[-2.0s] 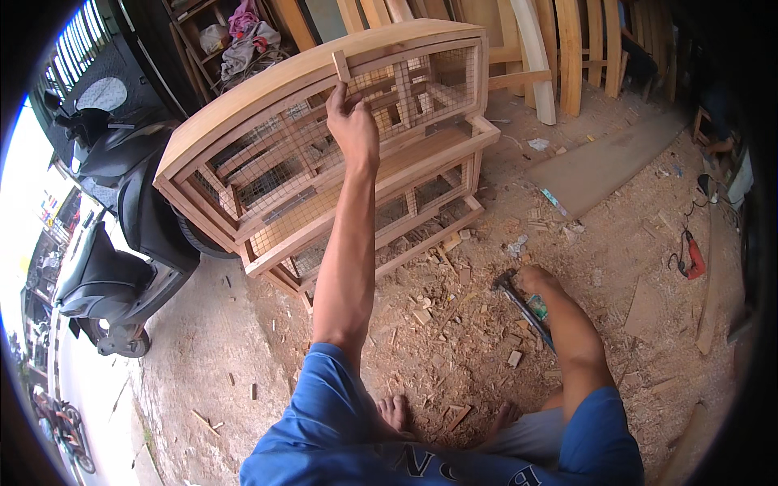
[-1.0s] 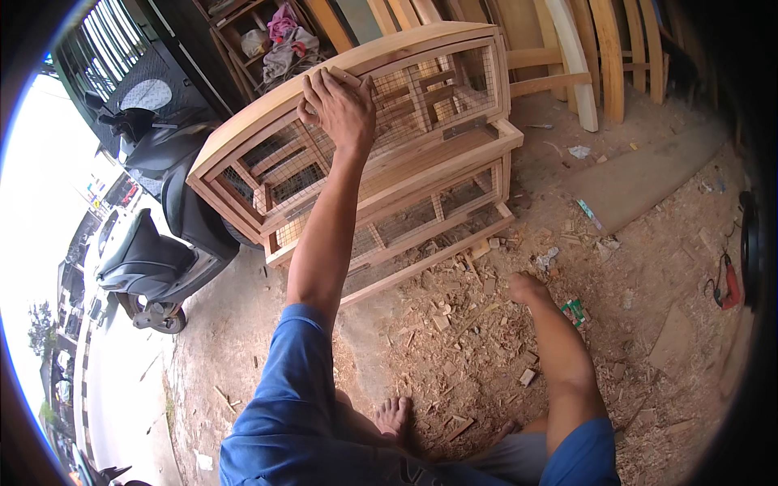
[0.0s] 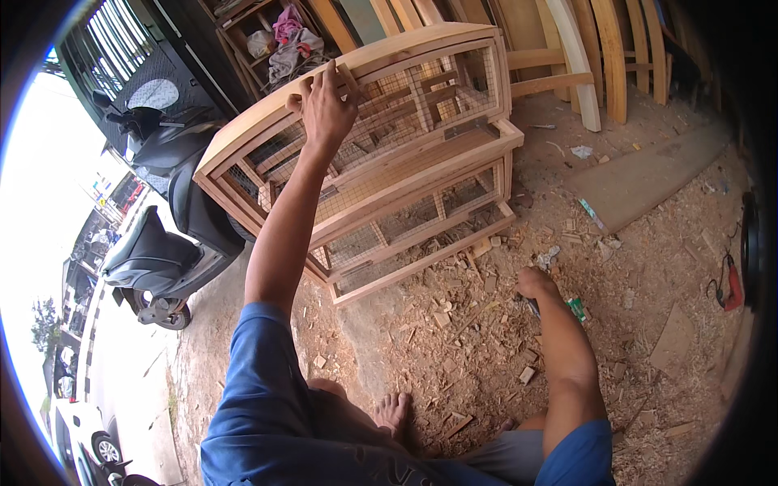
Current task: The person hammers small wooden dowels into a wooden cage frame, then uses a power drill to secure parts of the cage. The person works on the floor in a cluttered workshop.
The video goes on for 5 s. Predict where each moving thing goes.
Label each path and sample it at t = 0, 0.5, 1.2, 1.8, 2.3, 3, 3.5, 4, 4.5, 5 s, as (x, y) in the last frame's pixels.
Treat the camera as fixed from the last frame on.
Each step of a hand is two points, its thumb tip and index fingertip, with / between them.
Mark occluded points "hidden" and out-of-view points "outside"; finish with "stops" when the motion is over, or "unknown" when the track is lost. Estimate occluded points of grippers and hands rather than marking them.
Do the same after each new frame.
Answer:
left hand: (354, 87)/(331, 63) (345, 74)/(339, 67) (338, 69)/(329, 70) (347, 74)/(335, 67) (344, 72)/(337, 64) (340, 68)/(340, 57) (355, 85)/(341, 65) (346, 85)/(332, 80) (334, 80)/(326, 73) (331, 75)/(317, 61)
right hand: (520, 288)/(525, 284) (520, 289)/(525, 286) (520, 288)/(527, 286) (520, 289)/(526, 288) (523, 288)/(527, 286) (520, 287)/(525, 283) (520, 285)/(523, 283) (517, 284)/(521, 281) (522, 282)/(522, 277) (505, 260)/(512, 262)

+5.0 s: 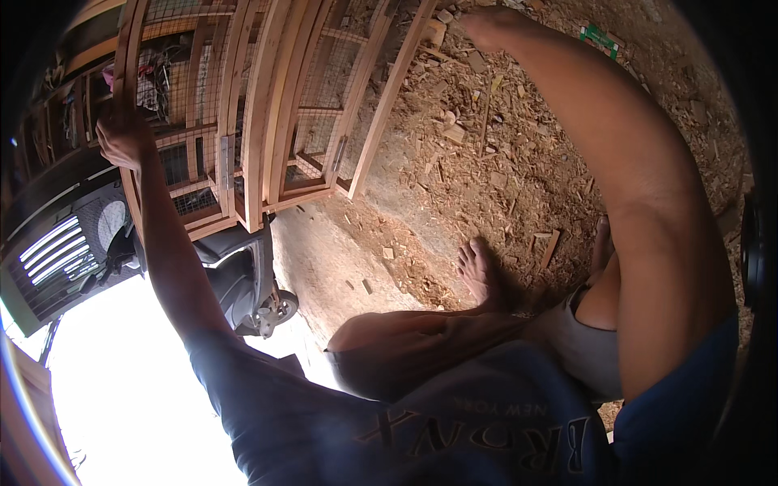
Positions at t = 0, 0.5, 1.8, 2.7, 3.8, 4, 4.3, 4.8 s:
claw hammer with dark blue handle: hidden hidden (566, 69) (593, 84) stops
left hand: (130, 92)/(113, 103) (133, 95)/(114, 100) (323, 79)/(326, 75) (309, 76)/(320, 69) (292, 78)/(309, 70) (295, 78)/(311, 72) (299, 78)/(311, 67) (299, 78)/(312, 81)
right hand: (467, 28)/(480, 25) (494, 39)/(497, 38) (504, 47)/(507, 38) (519, 51)/(524, 42) stops

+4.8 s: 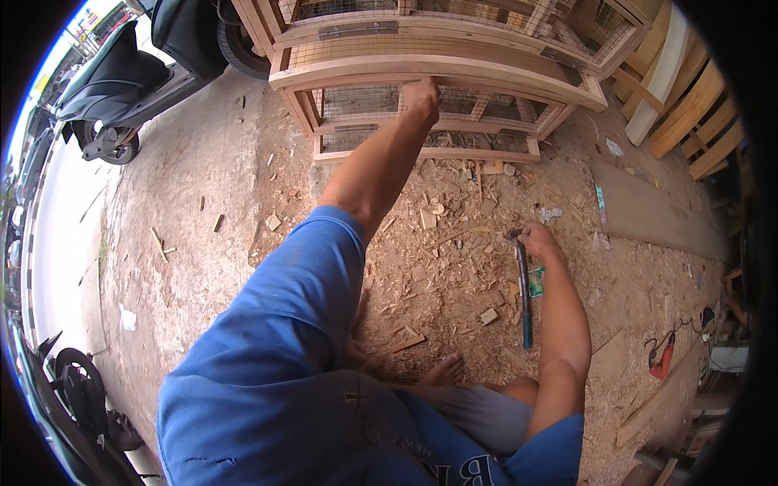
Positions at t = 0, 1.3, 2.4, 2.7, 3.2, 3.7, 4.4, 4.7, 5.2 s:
left hand: (430, 70)/(423, 79) (381, 71)/(354, 81) (358, 83)/(353, 94) (356, 83)/(352, 92) (304, 108)/(302, 100) (305, 177)/(308, 179) (316, 167)/(320, 167) (314, 154)/(317, 137) (320, 148)/(325, 122)

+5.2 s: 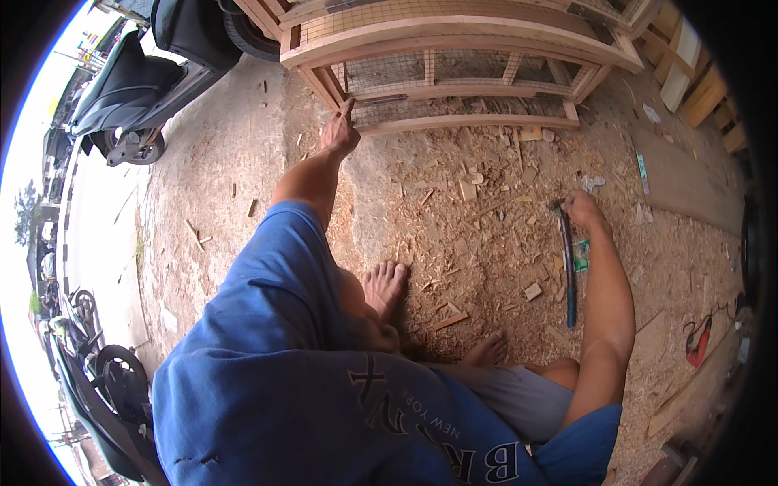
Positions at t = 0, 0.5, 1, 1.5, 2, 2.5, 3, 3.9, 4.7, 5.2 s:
left hand: (349, 123)/(351, 97) (347, 127)/(352, 101) (345, 133)/(351, 122) (347, 135)/(349, 122) (346, 135)/(349, 122) (347, 136)/(347, 123) (346, 134)/(347, 125) (346, 135)/(347, 124) (348, 132)/(350, 123) (353, 134)/(356, 125)

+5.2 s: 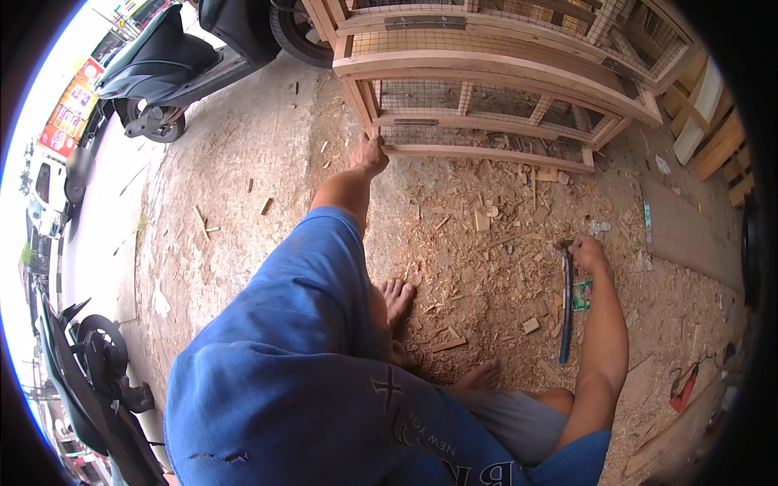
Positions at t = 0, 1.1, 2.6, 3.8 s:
left hand: (379, 150)/(383, 142) (381, 154)/(381, 143) (361, 142)/(366, 125) (382, 154)/(380, 145)
right hand: (572, 248)/(575, 250) (572, 246)/(576, 248) (561, 239)/(561, 234) (567, 250)/(573, 253)

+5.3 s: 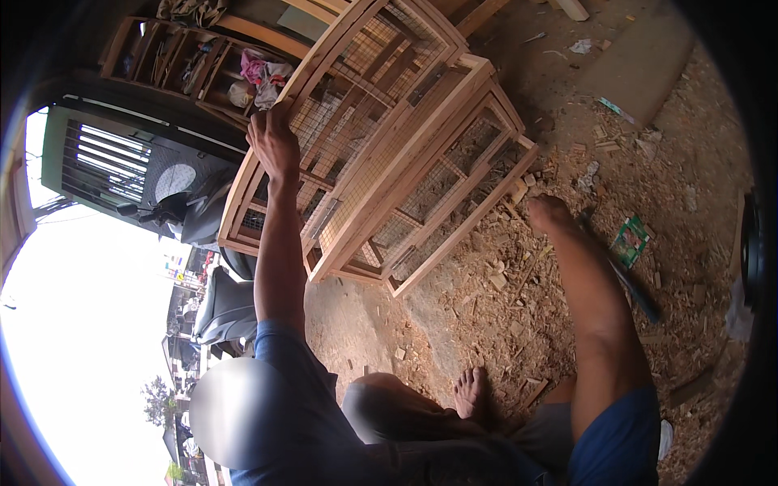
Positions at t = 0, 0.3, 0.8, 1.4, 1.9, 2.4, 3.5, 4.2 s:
claw hammer with dark blue handle: (626, 282) (635, 291) hidden hidden hidden (574, 234) (623, 265) (629, 267)
left hand: (284, 117)/(282, 106) (278, 118)/(283, 106) (295, 145)/(274, 136) (308, 168)/(298, 159) (306, 183)/(284, 181) (304, 189)/(283, 179) (480, 258)/(476, 255) (506, 223)/(504, 229)
right hand: (542, 218)/(543, 213) (543, 221)/(544, 214) (552, 217)/(554, 214) (556, 218)/(562, 218) (558, 215)/(563, 212) (557, 216)/(565, 216) (593, 236)/(603, 235) (581, 241)/(586, 236)

